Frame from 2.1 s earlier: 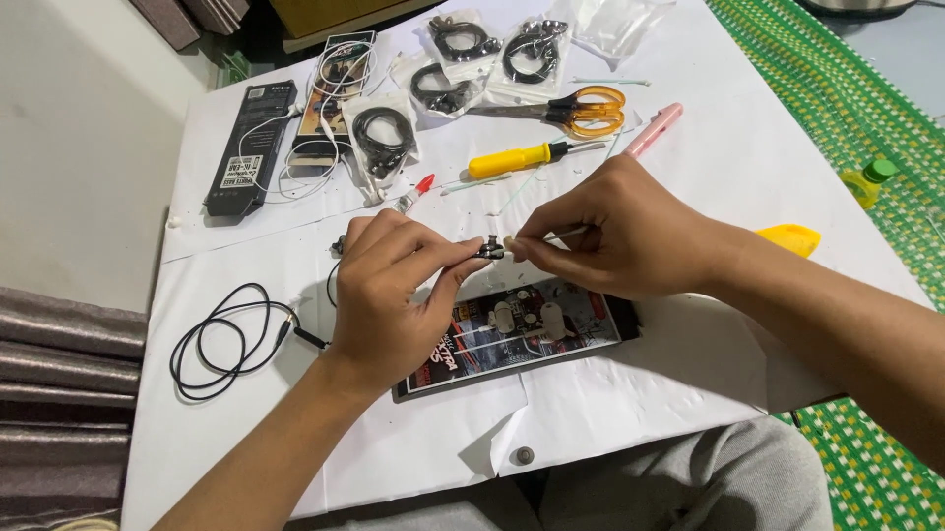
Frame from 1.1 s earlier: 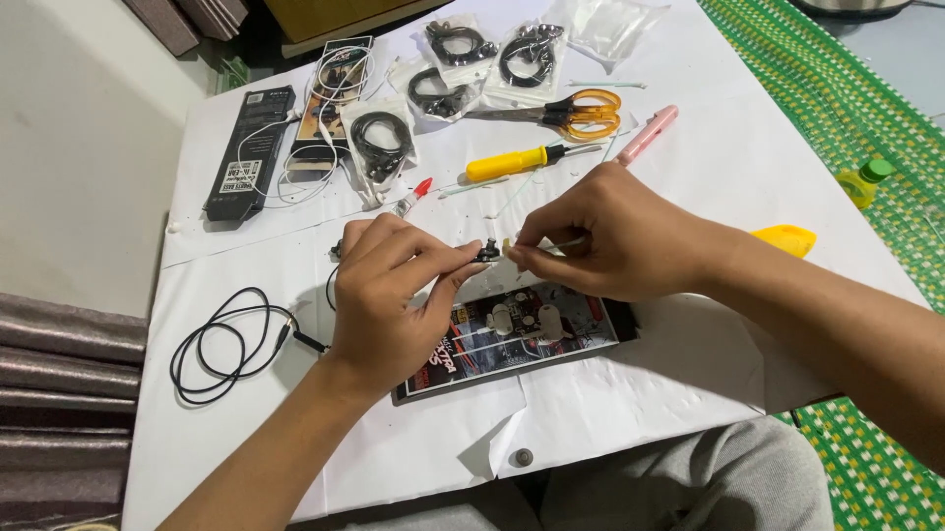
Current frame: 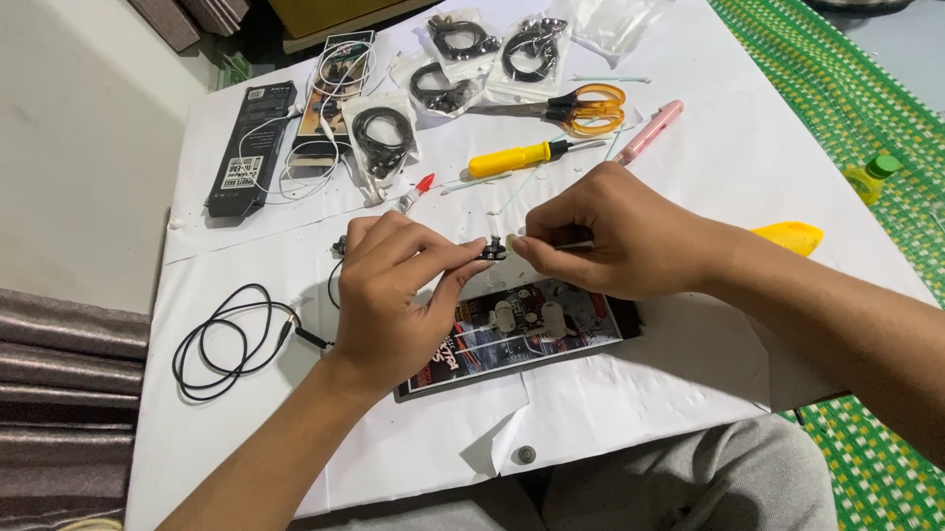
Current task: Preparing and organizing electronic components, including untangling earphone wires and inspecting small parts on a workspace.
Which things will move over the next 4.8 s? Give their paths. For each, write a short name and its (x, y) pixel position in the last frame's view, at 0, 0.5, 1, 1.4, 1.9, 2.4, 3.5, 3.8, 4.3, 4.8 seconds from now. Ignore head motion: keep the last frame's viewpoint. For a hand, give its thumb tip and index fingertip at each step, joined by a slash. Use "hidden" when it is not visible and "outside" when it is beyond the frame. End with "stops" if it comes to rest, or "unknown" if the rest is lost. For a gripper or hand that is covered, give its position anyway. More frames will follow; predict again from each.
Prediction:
black wired earphones: (493, 251) (495, 254) (499, 257) (498, 252) (468, 244) (481, 263) stops
thin cotton swab: (555, 245) (551, 244) (560, 251) (558, 237) (545, 228) (529, 240) (529, 253) (530, 254) (531, 252) (522, 237)
left hand: (479, 260)/(484, 256) (483, 261)/(486, 259) (482, 252)/(492, 247) (476, 250)/(491, 244) (460, 232)/(473, 230) (469, 257)/(473, 253) (480, 256)/(490, 252) (479, 255)/(489, 252) (479, 256)/(489, 256) (473, 252)/(483, 249)
right hand: (522, 253)/(561, 281) (516, 257)/(558, 283) (532, 259)/(550, 283) (533, 244)/(546, 273) (530, 231)/(530, 262) (515, 249)/(508, 260) (516, 262)/(506, 266) (518, 267)/(505, 272) (519, 261)/(506, 269) (516, 246)/(509, 252)

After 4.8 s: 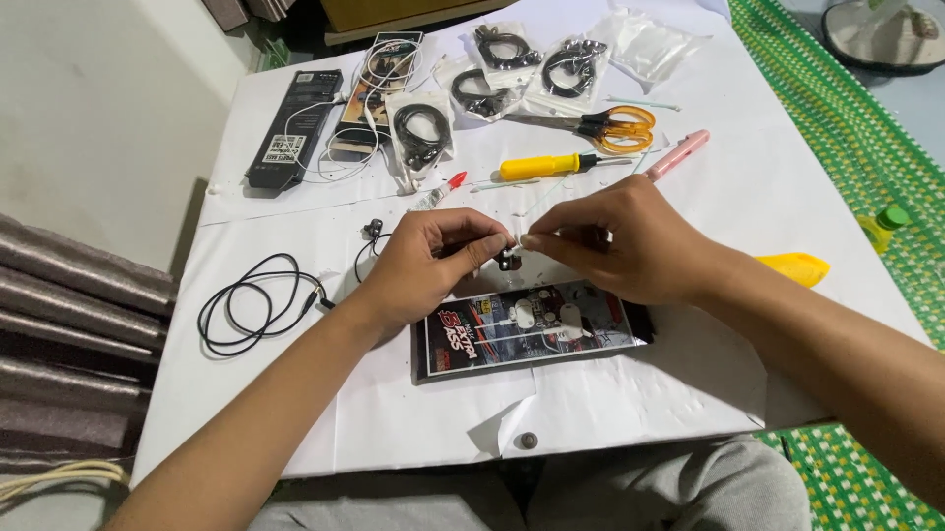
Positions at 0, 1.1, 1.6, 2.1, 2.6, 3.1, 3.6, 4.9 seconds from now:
black wired earphones: (508, 260) (496, 195) (502, 199) (500, 210) (504, 209) (507, 208) (497, 186) (477, 171)
thin cotton swab: (552, 235) hidden hidden (821, 130) hidden hidden hidden hidden
left hand: (504, 243)/(512, 242) (485, 179)/(492, 176) (495, 190)/(497, 182) (492, 202)/(500, 196) (499, 196)/(501, 183) (499, 198)/(504, 188) (489, 171)/(496, 174) (468, 150)/(490, 165)
right hand: (546, 242)/(538, 248) (522, 170)/(547, 199) (676, 102)/(727, 103) (772, 138)/(814, 181) (539, 173)/(560, 218) (556, 172)/(574, 221) (533, 183)/(554, 226) (525, 184)/(567, 220)

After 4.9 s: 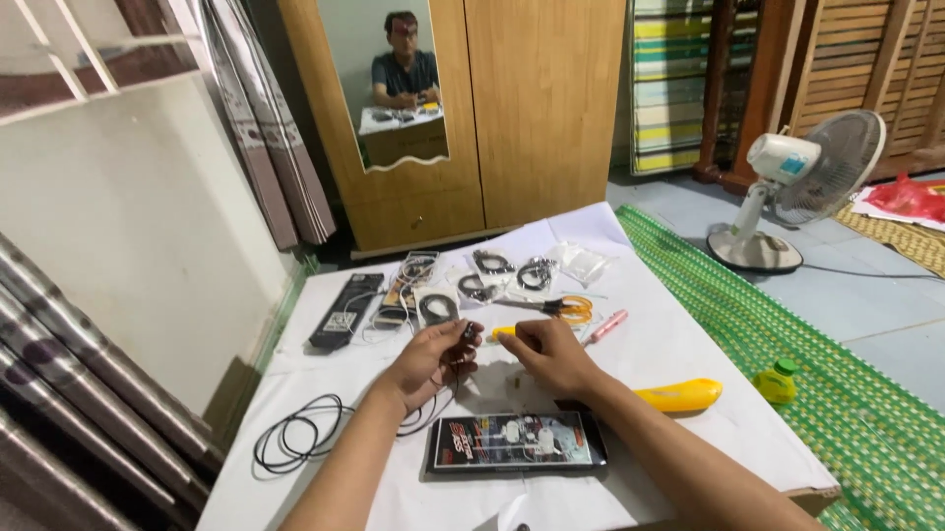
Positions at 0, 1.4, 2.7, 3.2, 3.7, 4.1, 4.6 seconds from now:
black wired earphones: (470, 333) (461, 344) (484, 340) (487, 343) (495, 345) stops
left hand: (464, 319)/(479, 330) (461, 331)/(472, 340) (477, 334)/(485, 336) (482, 337)/(485, 337) (492, 336)/(495, 334) (489, 336)/(492, 336) (483, 335)/(490, 337)

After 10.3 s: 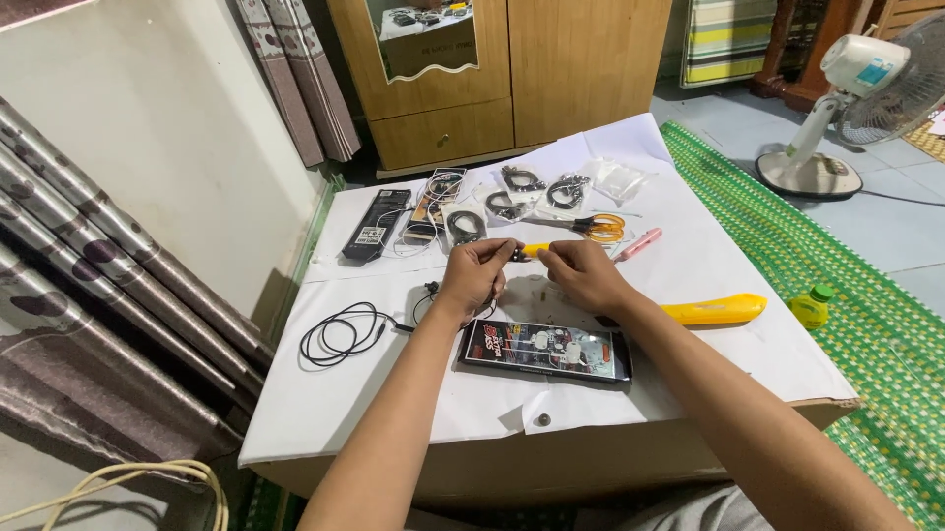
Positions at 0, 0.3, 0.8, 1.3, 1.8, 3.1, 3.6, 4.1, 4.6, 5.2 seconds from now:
right hand: (544, 253)/(548, 282) (544, 252)/(548, 281) (542, 253)/(548, 281) (542, 254)/(549, 283) (538, 266)/(550, 293) (538, 261)/(547, 289) (542, 262)/(537, 263) (543, 269)/(535, 268) (545, 269)/(536, 264) (549, 265)/(538, 258)

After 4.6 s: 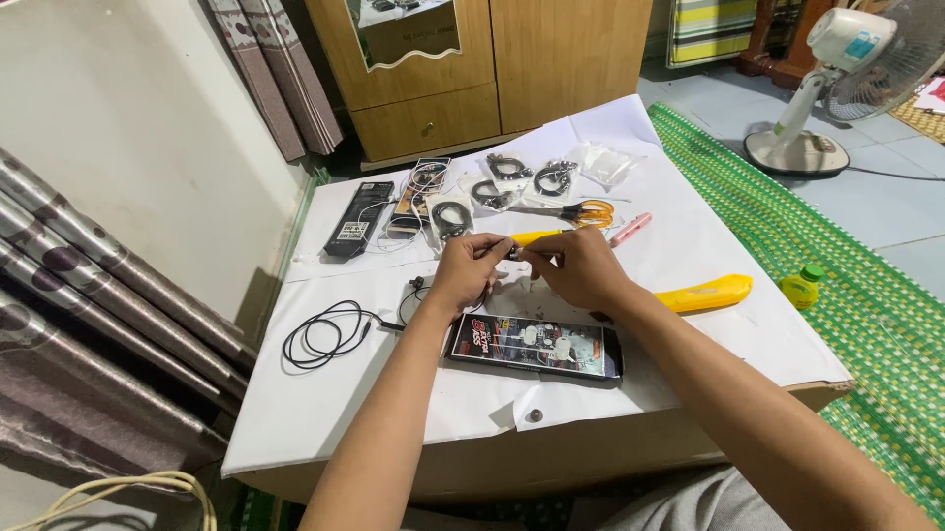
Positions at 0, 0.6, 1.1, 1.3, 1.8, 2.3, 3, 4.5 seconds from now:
thin cotton swab: (542, 252) (544, 251) (543, 252) (543, 251) (544, 251) (543, 251) (562, 222) (547, 260)
right hand: (534, 257)/(524, 253) (537, 254)/(525, 247) (536, 253)/(526, 246) (537, 254)/(527, 249) (535, 253)/(527, 249) (533, 255)/(524, 252) (542, 218)/(542, 238) (543, 266)/(533, 260)

